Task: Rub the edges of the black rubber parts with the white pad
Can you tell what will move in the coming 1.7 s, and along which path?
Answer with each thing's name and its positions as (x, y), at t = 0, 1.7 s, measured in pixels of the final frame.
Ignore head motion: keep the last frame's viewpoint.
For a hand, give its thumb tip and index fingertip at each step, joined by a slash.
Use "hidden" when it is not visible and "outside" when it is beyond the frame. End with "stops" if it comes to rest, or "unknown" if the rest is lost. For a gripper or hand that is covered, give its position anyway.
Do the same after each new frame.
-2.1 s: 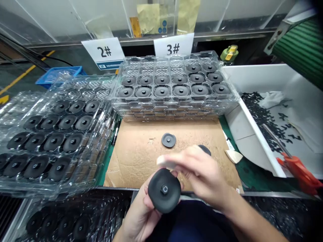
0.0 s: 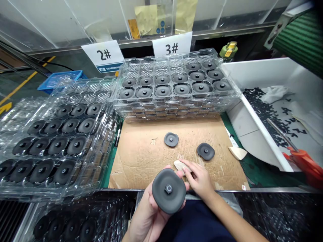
black rubber part: (169, 190) (158, 184)
white pad: (180, 166) (148, 197)
left hand: (154, 198)/(166, 169) (158, 192)/(157, 167)
right hand: (186, 169)/(180, 161) (168, 205)/(152, 194)

